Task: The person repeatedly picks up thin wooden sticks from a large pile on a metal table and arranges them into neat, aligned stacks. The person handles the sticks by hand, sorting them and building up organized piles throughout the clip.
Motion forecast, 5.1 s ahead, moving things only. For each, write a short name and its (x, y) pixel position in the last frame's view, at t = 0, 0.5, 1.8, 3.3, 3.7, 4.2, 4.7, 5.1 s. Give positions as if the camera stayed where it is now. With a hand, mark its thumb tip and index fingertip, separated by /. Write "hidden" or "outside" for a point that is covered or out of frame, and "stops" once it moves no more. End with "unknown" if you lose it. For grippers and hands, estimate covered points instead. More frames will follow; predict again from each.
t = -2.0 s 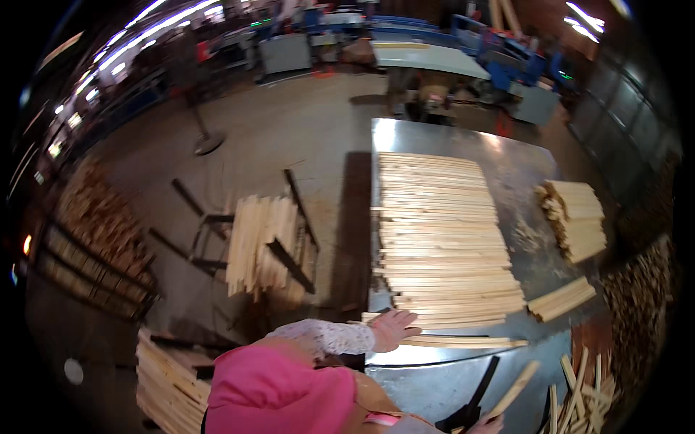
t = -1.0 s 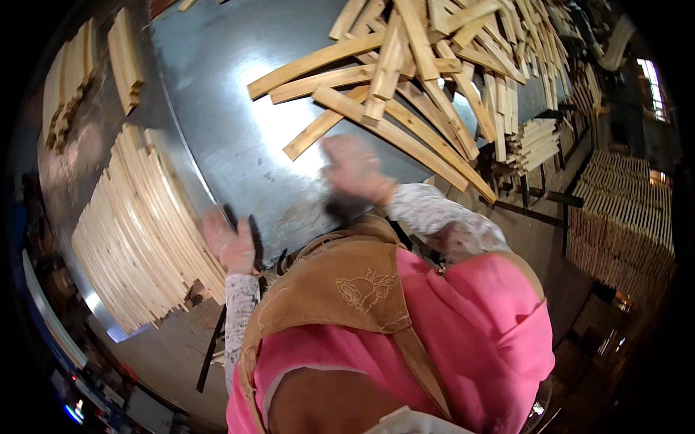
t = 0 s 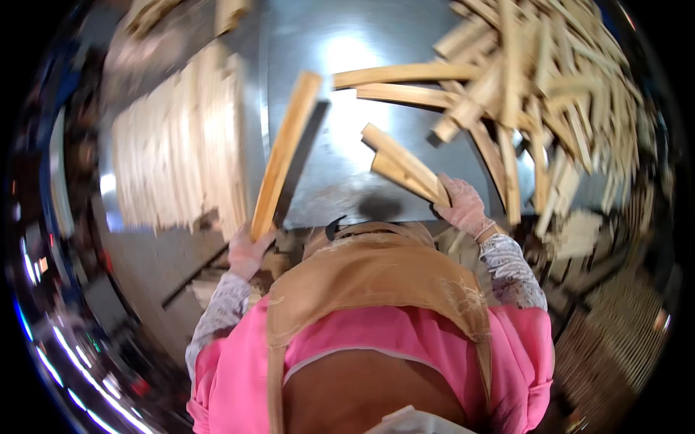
orange-tinted wooden stick: (286, 154) (246, 162) (246, 156) (236, 147) stops
curved wooden slat: (407, 163) (279, 101) (253, 159) (243, 147) stops
curved tan wooden slat: (410, 182) (277, 103) (248, 162) (275, 124) (283, 130) (308, 118) (323, 121) (387, 57)
knotty yellowish wooden slat: hidden hidden (208, 165) (203, 142) (218, 139) (279, 129) (282, 132) (322, 106)
left hand: (273, 233)/(265, 226) (317, 180)/(292, 156) (270, 222)/(255, 205) (224, 198)/(203, 195) (231, 182)/(222, 177) (280, 172)/(268, 165) (276, 172)/(281, 167) (308, 147)/(315, 141)
right hand: (437, 205)/(440, 172) (277, 80)/(298, 67) (261, 161)/(266, 146) (316, 132)/(302, 150) (324, 181)/(322, 168) (347, 175)/(347, 151) (362, 173)/(357, 163) (421, 105)/(405, 111)

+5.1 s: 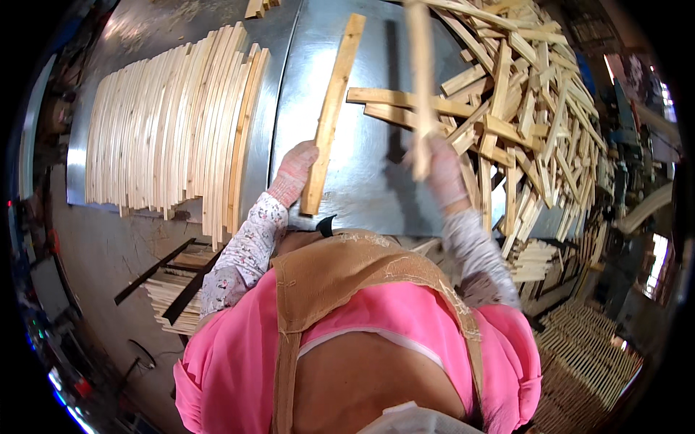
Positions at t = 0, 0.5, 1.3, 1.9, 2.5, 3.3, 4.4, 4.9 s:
knotty yellowish wooden slat: (332, 114) (408, 79) (470, 18) hidden hidden hidden hidden hidden
flat yellowish wooden slat: hidden hidden (500, 89) (387, 116) (260, 121) (260, 121) hidden hidden
pale wooden slat: hidden hidden hidden hidden (420, 158) (267, 110) hidden hidden
long curved wooden slat: hidden hidden hidden (393, 28) (393, 28) (393, 28) (377, 9) (245, 84)
slender curved wooden stick: hidden hidden hidden hidden hidden (487, 148) (474, 131) (474, 131)
pale curved wooden stick: hidden hidden hidden hidden hidden (472, 42) (448, 11) (280, 140)
left hand: (314, 150)/(319, 146) (403, 102)/(405, 98) (399, 152)/(402, 154) (390, 117)/(387, 121) (298, 151)/(285, 135) (257, 165)/(239, 147) (323, 25)/(325, 11) (242, 100)/(254, 97)
right hand: (431, 133)/(415, 136) (407, 144)/(399, 144) (476, 94)/(497, 83) (453, 116)/(462, 109) (431, 149)/(451, 135) (462, 194)/(483, 180) (465, 65)/(475, 47) (274, 185)/(297, 176)

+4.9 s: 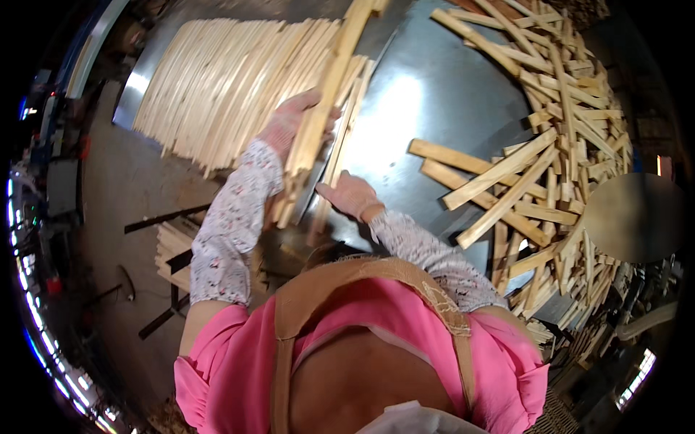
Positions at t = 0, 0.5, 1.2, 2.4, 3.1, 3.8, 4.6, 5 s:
long curved wooden slat: (331, 87) (467, 208) (509, 350) hidden hidden hidden hidden hidden
pale curved wooden stick: hidden hidden (553, 206) (380, 115) (336, 131) stops
tan wooden slat: hidden hidden hidden (530, 253) (472, 213) (331, 149) stops
yellowish curved wooden stick: hidden hidden hidden hidden hidden (478, 159) (373, 148) (373, 148)
pale straight wooden stick: hidden hidden hidden hidden hidden hidden (500, 94) (385, 148)
pale straight wooden stick: hidden hidden hidden hidden hidden hidden (500, 205) (499, 219)
left hand: (320, 98)/(332, 98) (443, 216)/(443, 215) (536, 238)/(553, 210) (351, 174)/(347, 154) (467, 220)/(455, 214) (380, 175)/(363, 154) (405, 175)/(389, 143) (379, 184)/(368, 184)
right hand: (321, 185)/(344, 185) (514, 189)/(541, 167) (512, 343)/(505, 345) (538, 246)/(555, 256) (433, 240)/(435, 233) (487, 173)/(486, 153) (496, 119)/(490, 101) (503, 215)/(501, 194)

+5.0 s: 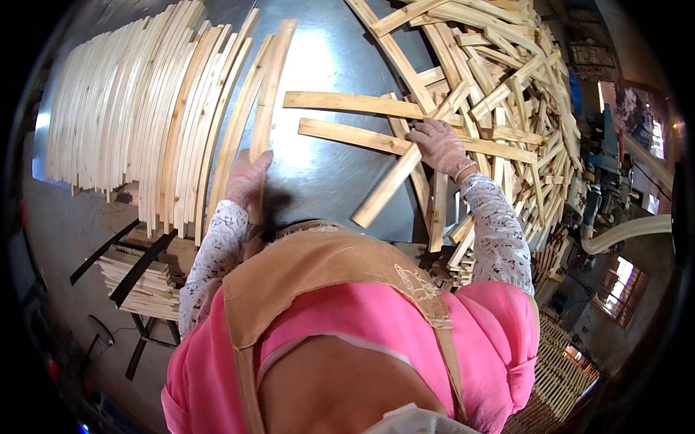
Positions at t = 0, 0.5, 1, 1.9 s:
pale straight wooden stick: (267, 114) (256, 94) (259, 78) outside
pale straight wooden stick: (410, 157) (285, 107) (269, 74) outside
thin wooden stick: hidden hidden (344, 56) outside
left hand: (267, 154)/(260, 156) (250, 159)/(234, 149) (266, 151)/(249, 141) outside
right hand: (416, 151)/(409, 129) (283, 114)/(286, 116) (348, 97)/(352, 91) (375, 6)/outside

